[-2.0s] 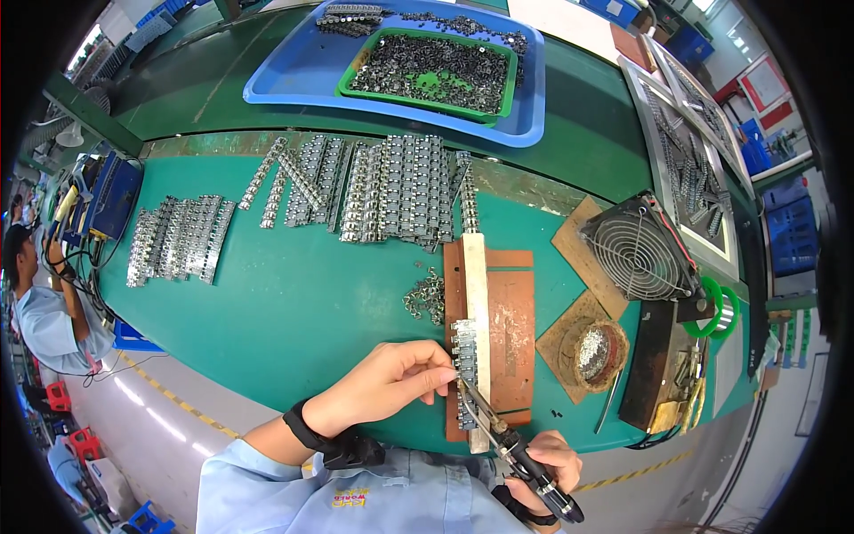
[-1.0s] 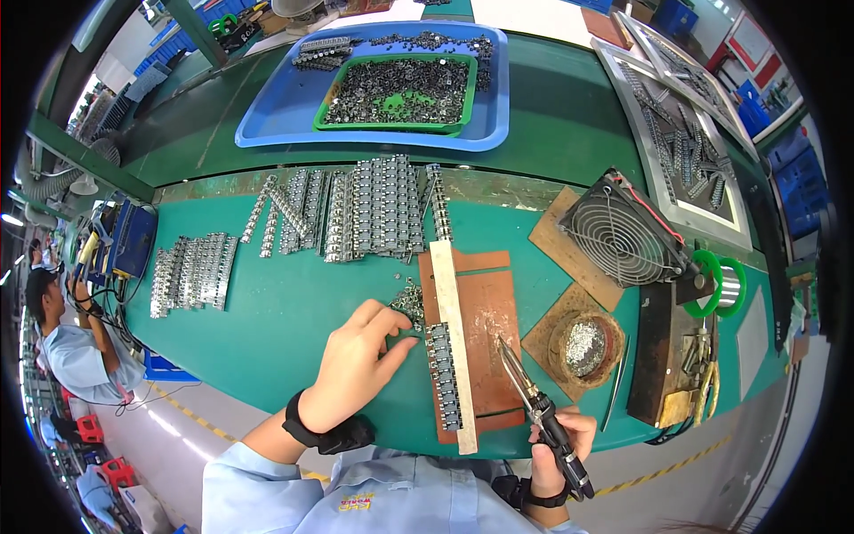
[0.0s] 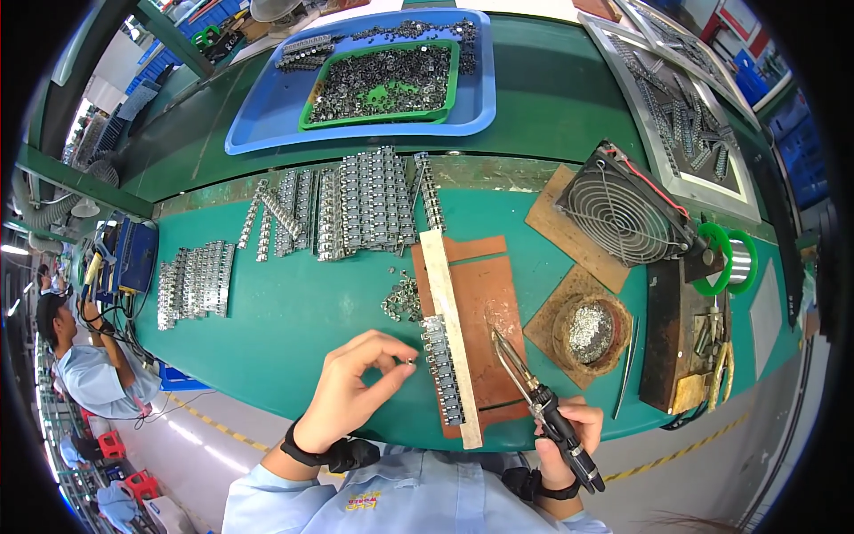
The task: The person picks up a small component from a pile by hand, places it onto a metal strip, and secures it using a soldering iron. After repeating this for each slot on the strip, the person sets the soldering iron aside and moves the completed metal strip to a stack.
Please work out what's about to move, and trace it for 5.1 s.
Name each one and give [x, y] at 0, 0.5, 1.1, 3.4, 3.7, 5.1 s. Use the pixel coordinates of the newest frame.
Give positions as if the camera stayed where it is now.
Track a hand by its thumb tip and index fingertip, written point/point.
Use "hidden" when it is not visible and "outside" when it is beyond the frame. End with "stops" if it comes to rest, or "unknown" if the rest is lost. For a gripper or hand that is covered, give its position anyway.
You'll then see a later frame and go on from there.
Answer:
black soldering iron: [547, 409] [547, 409] hidden [519, 453] [519, 453] [566, 415]
small metal component: [411, 360] [429, 383] [438, 383] hidden [443, 383] hidden
left hand: [404, 369]/[404, 357] [419, 388]/[419, 377] [427, 383]/[422, 369] unknown

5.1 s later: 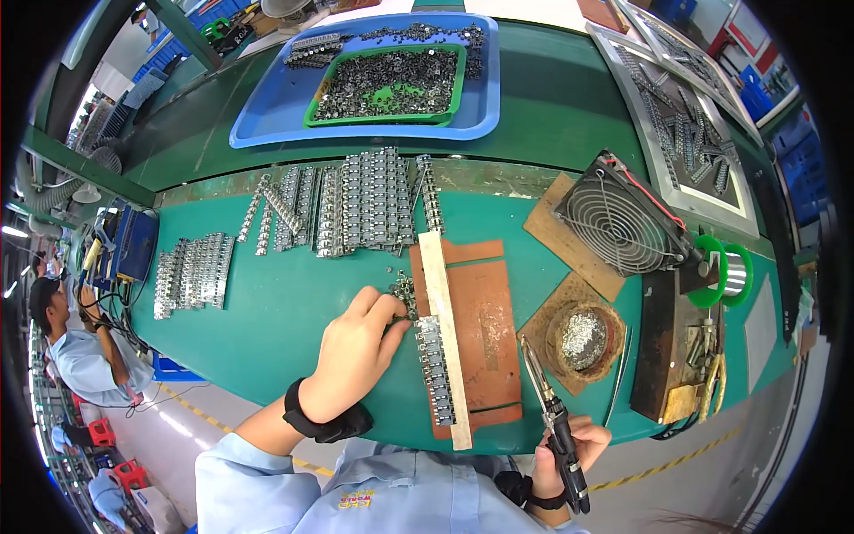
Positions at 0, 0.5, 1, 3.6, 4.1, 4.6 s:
black soldering iron: [556, 421] [559, 422] [560, 421] [507, 458] stops
small metal component: hidden [414, 382] [431, 391] hidden [437, 392] [438, 392]
left hand: [401, 328]/[397, 316] [402, 384]/[401, 378] [422, 393]/[415, 368] unknown
right hand: [534, 451]/[579, 427] [535, 451]/[583, 422] [536, 449]/[583, 420] [491, 486]/[528, 464] stops

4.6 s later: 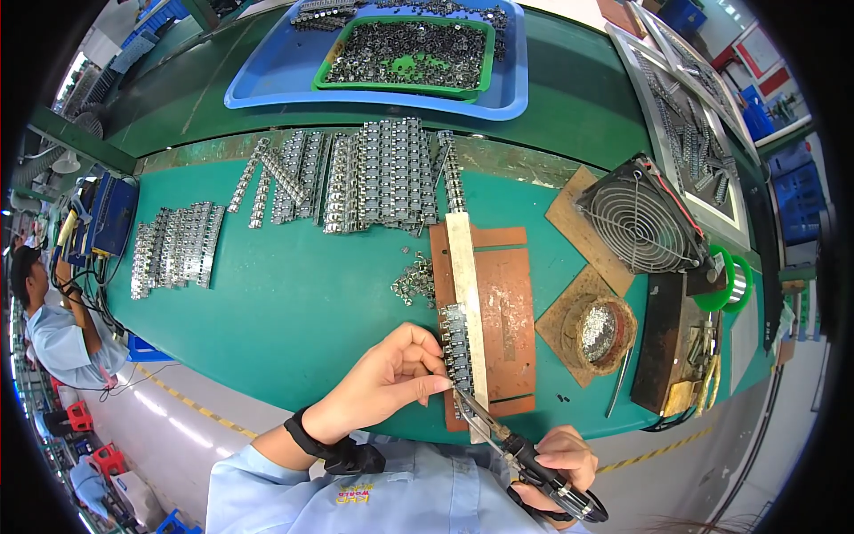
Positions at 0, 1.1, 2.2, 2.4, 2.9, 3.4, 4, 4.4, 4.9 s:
black soldering iron: [522, 453] [566, 403] [554, 404] [554, 404] [554, 403] [554, 401] [558, 426] [532, 459] [529, 454]
small metal component: hidden hidden [413, 362] [423, 387] [443, 396] [448, 394] stops
left hand: [444, 383]/[437, 358] [434, 376]/[435, 359] [404, 367]/[409, 358] [416, 392]/[421, 384] [434, 398]/[432, 385] [440, 396]/[434, 384] [440, 395]/[440, 391] [442, 396]/[446, 391] [445, 395]/[447, 392]
right hand: [506, 480]/[543, 458] [551, 437]/[581, 406] [537, 434]/[571, 406] [537, 432]/[572, 405] [533, 433]/[570, 406] [532, 434]/[569, 406] [542, 462]/[576, 428] [521, 497]/[556, 462] [519, 492]/[554, 456]

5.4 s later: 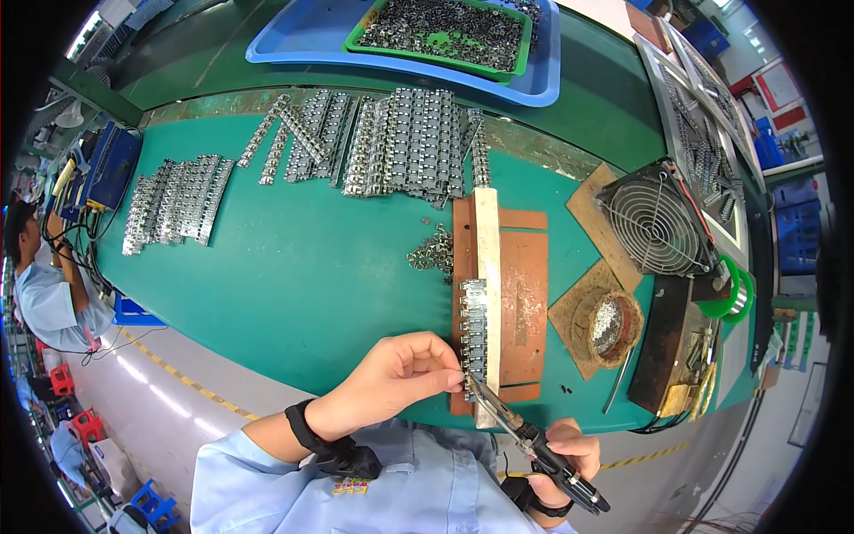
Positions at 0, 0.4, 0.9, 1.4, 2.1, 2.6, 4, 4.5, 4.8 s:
black soldering iron: [534, 443] [549, 445] [532, 446] [522, 452] [556, 390] [548, 395] stops
small metal component: hidden hidden hidden hidden hidden hidden [432, 390] [456, 389] [457, 388]
left hand: [455, 375]/[456, 372] [454, 376]/[455, 373] [455, 376]/[451, 367] [455, 375]/[449, 368] [444, 371]/[444, 363] [418, 285]/[420, 270] [427, 398]/[428, 386] [447, 389]/[437, 375] [450, 385]/[439, 371]
right hand: [523, 481]/[558, 445] [533, 478]/[566, 446] [522, 484]/[554, 450] [506, 487]/[541, 458] [538, 429]/[569, 398] [532, 429]/[563, 398] stops

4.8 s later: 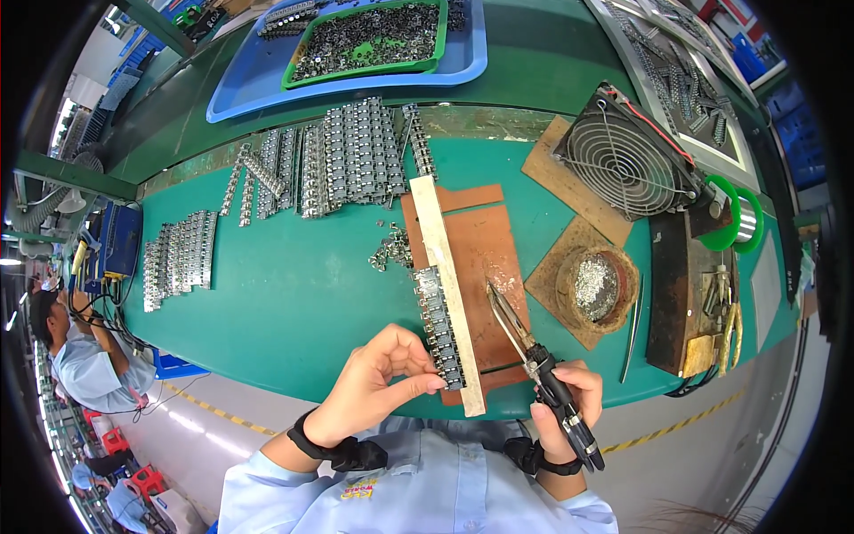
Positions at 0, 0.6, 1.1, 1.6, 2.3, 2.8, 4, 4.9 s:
black soldering iron: [548, 374] [556, 381] [537, 438] [532, 438] [539, 442] hidden [567, 367] [561, 365]
left hand: [435, 377]/[422, 364] [433, 381]/[432, 375] [437, 381]/[438, 376] unknown

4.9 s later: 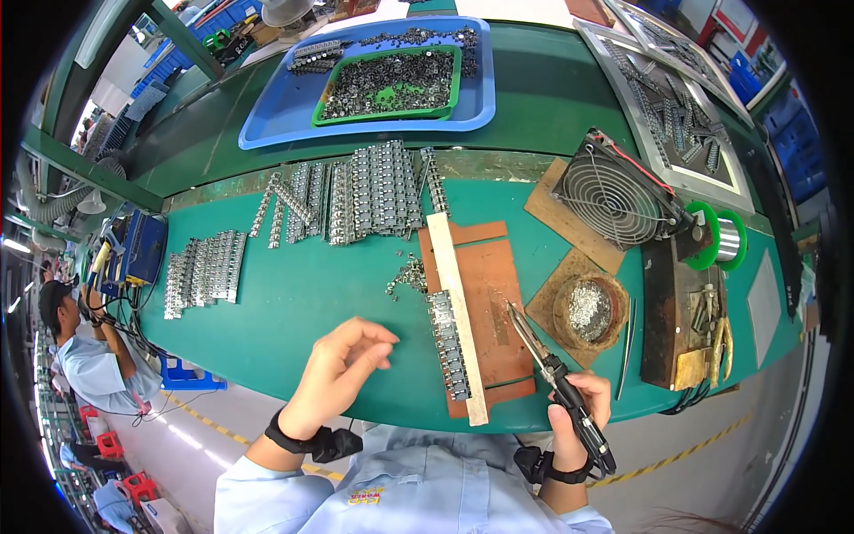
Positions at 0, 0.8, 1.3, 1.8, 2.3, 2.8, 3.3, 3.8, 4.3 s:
black soldering iron: [558, 380] [554, 379] [551, 378] [558, 394] [531, 456] [528, 454] [534, 457] stops
small metal component: [394, 344] [448, 398] [450, 398] stops
left hand: [384, 352]/[390, 342] [440, 399]/[438, 393] [439, 399]/[438, 392] [440, 398]/[441, 394] stops
right hand: [546, 406]/[572, 379] [541, 404]/[568, 379] [539, 405]/[565, 379] [545, 423]/[570, 397] [525, 489]/[549, 458] [520, 485]/[544, 455] [524, 487]/[550, 460] stops

